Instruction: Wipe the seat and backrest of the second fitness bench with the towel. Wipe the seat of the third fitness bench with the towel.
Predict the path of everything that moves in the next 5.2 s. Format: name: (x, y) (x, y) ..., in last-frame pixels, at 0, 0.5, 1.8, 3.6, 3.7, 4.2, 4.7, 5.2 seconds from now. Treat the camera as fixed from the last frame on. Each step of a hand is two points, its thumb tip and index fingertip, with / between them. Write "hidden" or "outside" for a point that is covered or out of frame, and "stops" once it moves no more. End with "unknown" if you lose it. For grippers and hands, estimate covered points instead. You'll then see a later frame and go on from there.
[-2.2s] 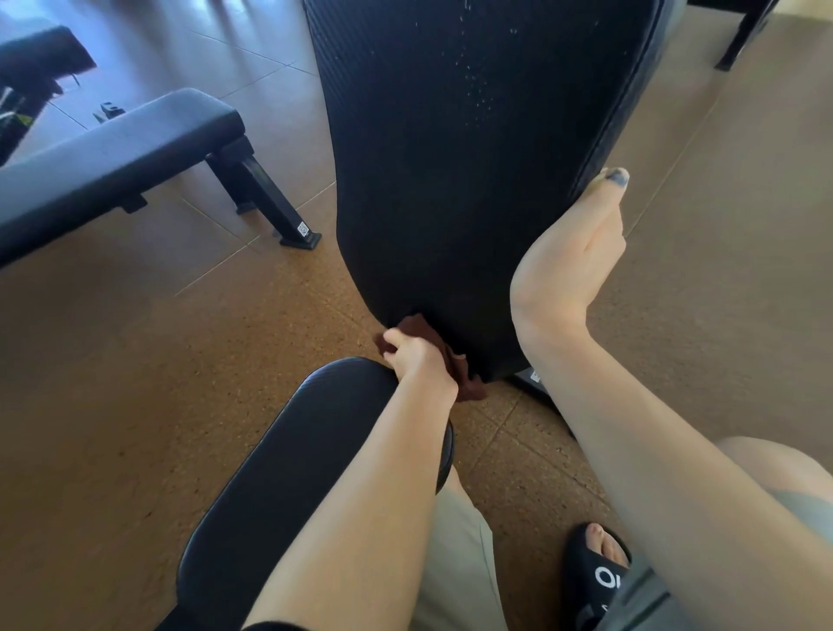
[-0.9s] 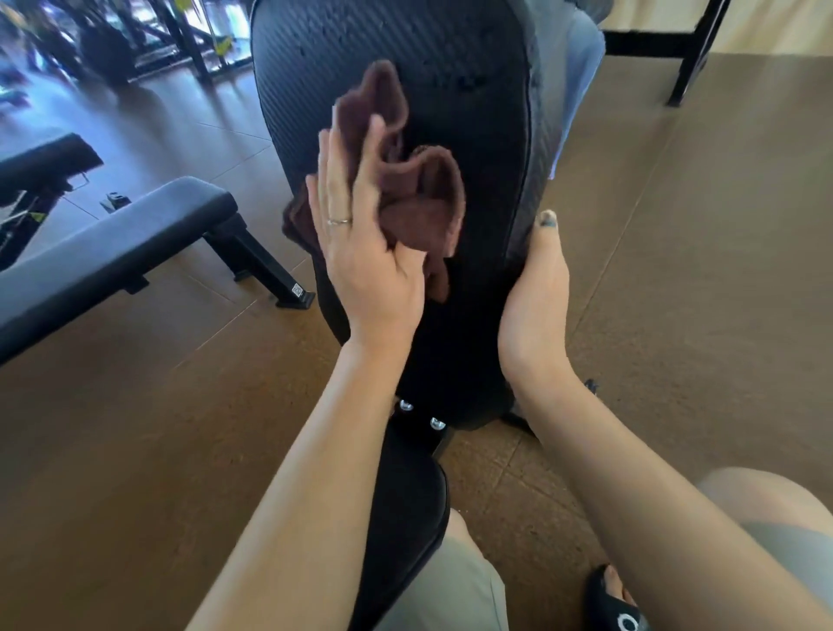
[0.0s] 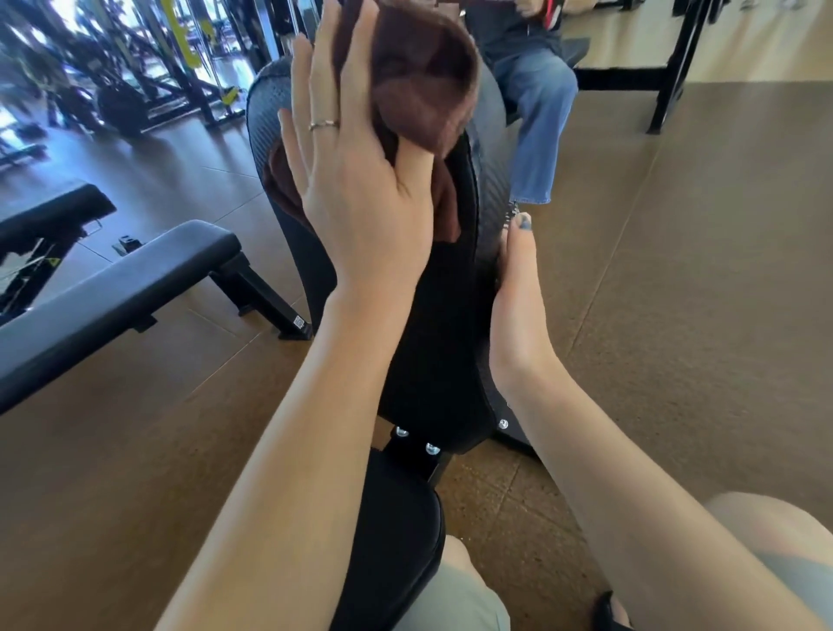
brown towel: (384, 104) (413, 121) (318, 83) hidden hidden (433, 376) outside outside
left hand: (407, 93)/(381, 98) (457, 122)/(455, 76) (294, 58)/(293, 29) unknown

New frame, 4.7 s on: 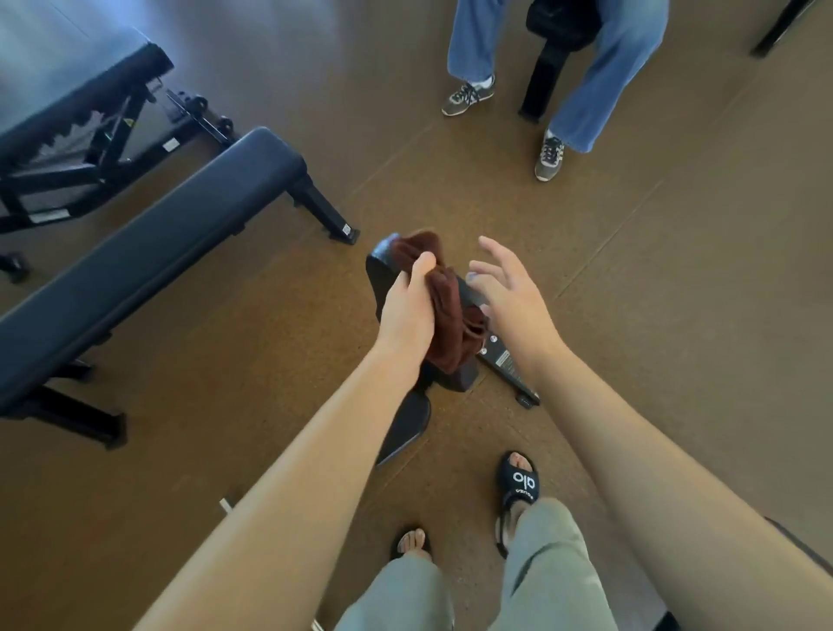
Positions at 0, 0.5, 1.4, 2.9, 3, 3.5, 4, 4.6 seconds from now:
brown towel: (441, 302) (551, 229) (508, 41) outside outside outside (211, 72) (257, 150)
left hand: (429, 259)/(445, 274) (566, 101)/(572, 222) (501, 23)/(485, 22) outside outside outside (198, 72)/(191, 53) (262, 174)/(257, 169)
right hand: (466, 273)/(473, 240) (613, 213)/(551, 138) outside/(491, 29) outside outside outside (217, 69)/(206, 74) (256, 156)/(261, 156)

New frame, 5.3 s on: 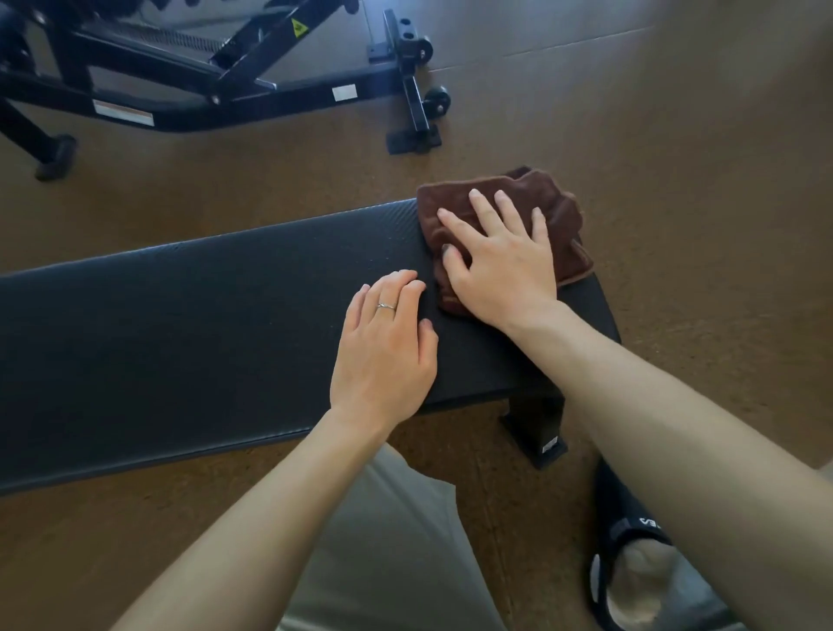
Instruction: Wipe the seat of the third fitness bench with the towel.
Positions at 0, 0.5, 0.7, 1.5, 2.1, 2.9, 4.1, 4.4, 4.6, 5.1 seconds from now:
brown towel: (501, 239) (523, 313) (531, 269) (548, 259) (532, 225) (438, 213) (534, 217) (546, 249) (529, 209) (553, 345)
left hand: (422, 318)/(419, 286) (420, 321)/(417, 289) (419, 325)/(417, 290) (423, 324)/(417, 289) (422, 326)/(418, 296) (426, 325)/(418, 293) (421, 323)/(418, 293) (420, 321)/(416, 294) (420, 323)/(416, 296) (331, 335)/(326, 305)
right hand: (450, 249)/(447, 215) (476, 326)/(469, 285) (483, 266)/(486, 232) (541, 260)/(538, 225) (522, 232)/(516, 202) (390, 207)/(386, 197) (528, 224)/(530, 188) (541, 248)/(544, 213) (527, 193)/(536, 163) (505, 356)/(515, 317)

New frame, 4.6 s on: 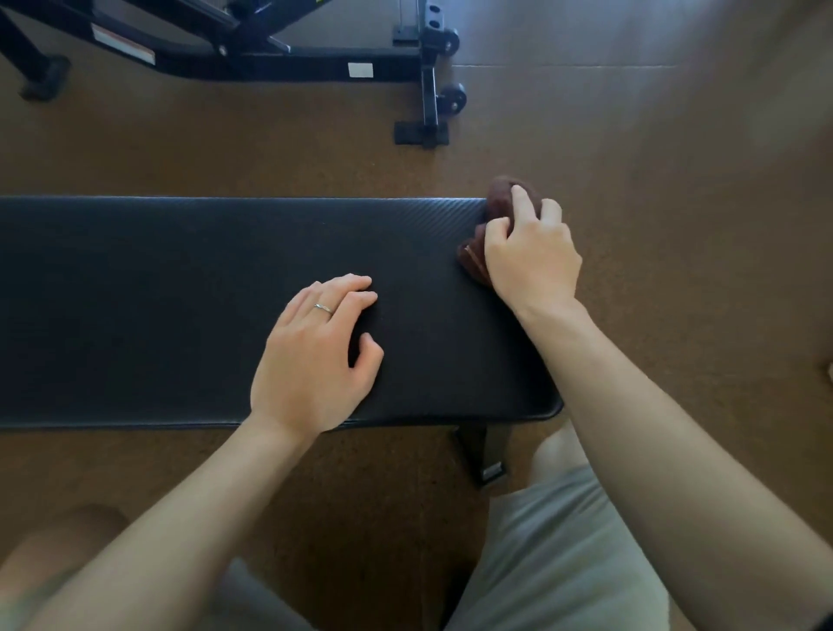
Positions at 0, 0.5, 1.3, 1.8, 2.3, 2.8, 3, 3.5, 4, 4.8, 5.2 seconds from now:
brown towel: (505, 232) (492, 380) (350, 387) (419, 374) (341, 280) (273, 323) (419, 296) (304, 329) (257, 265) (315, 254) (384, 339)
left hand: (365, 331)/(368, 301) (267, 328)/(270, 295) (194, 330)/(217, 299) (193, 331)/(217, 298) (191, 330)/(210, 296) (189, 328)/(209, 298) (190, 334)/(209, 301) (197, 329)/(211, 296) (186, 321)/(194, 307) (176, 332)/(192, 320) (175, 333)/(190, 321)
right hand: (505, 215)/(521, 186) (441, 383)/(463, 343) (297, 393)/(320, 354) (379, 363)/(397, 326) (312, 282)/(318, 244) (225, 337)/(236, 289) (380, 287)/(400, 245) (257, 321)/(273, 277) (212, 273)/(207, 240) (279, 265)/(277, 228) (320, 356)/(336, 297)

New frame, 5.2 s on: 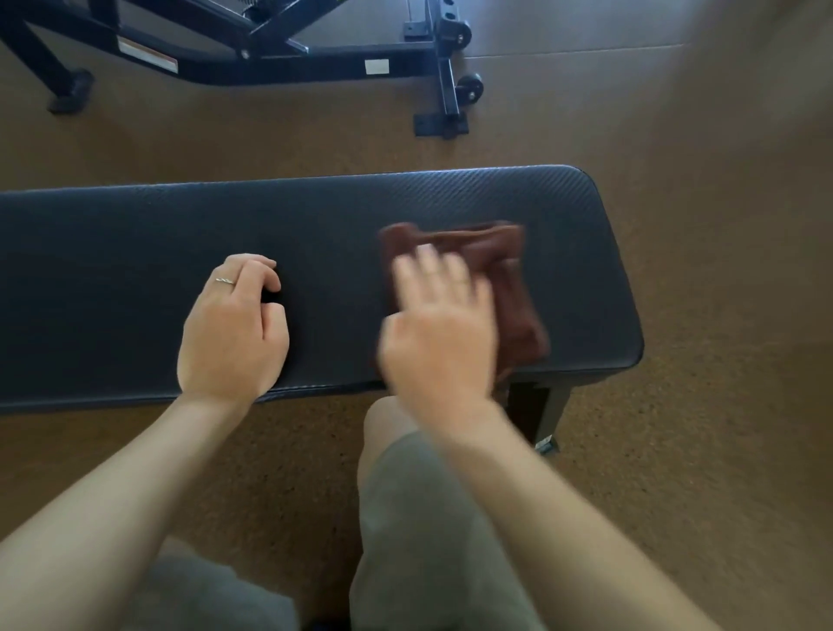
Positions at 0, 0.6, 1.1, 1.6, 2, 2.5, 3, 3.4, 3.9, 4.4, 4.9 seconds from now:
brown towel: (462, 299) (428, 310) (310, 339) (218, 316) (347, 336) (224, 312) (184, 259) (379, 200) (243, 221) (189, 256) (193, 271)
left hand: (259, 305)/(271, 293) (254, 298)/(267, 290) (118, 337)/(127, 317) (102, 335)/(122, 311) (102, 338)/(121, 311) (101, 337)/(119, 309) (103, 342)/(120, 313) (102, 348)/(121, 315) (106, 349)/(119, 317) (109, 346)/(125, 321) outside
right hand: (403, 318)/(410, 264) (367, 342)/(362, 292) (258, 383)/(243, 334) (156, 356)/(150, 302) (324, 391)/(297, 337) (176, 346)/(163, 305) (125, 268)/(120, 236) (339, 182)/(342, 167) (207, 226)/(204, 194) (131, 272)/(131, 225) (129, 266)/(160, 219)

